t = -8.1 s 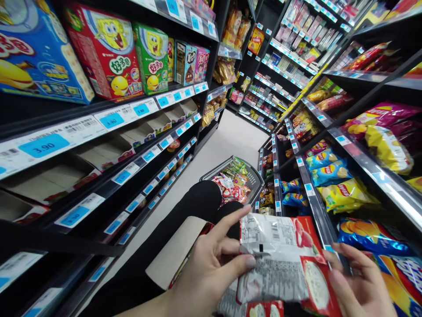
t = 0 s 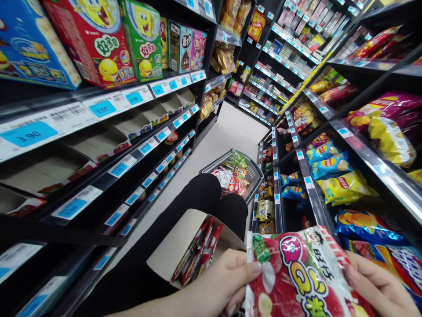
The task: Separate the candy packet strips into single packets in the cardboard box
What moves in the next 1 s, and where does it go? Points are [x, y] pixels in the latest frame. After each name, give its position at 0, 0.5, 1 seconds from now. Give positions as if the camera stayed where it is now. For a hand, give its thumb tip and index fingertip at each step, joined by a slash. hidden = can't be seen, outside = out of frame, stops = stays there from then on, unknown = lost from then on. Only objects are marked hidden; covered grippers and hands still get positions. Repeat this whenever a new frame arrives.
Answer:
red QQ candy packet: [300, 277] [275, 183] hidden

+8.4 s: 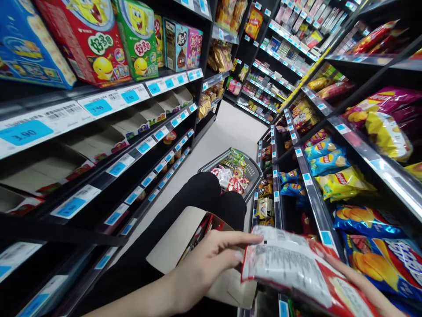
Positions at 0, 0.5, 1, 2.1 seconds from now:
red QQ candy packet: [300, 271] [295, 226] hidden hidden
left hand: [247, 251]/[265, 245] [220, 245]/[224, 235] [224, 244]/[229, 253] [252, 260]/[242, 236]

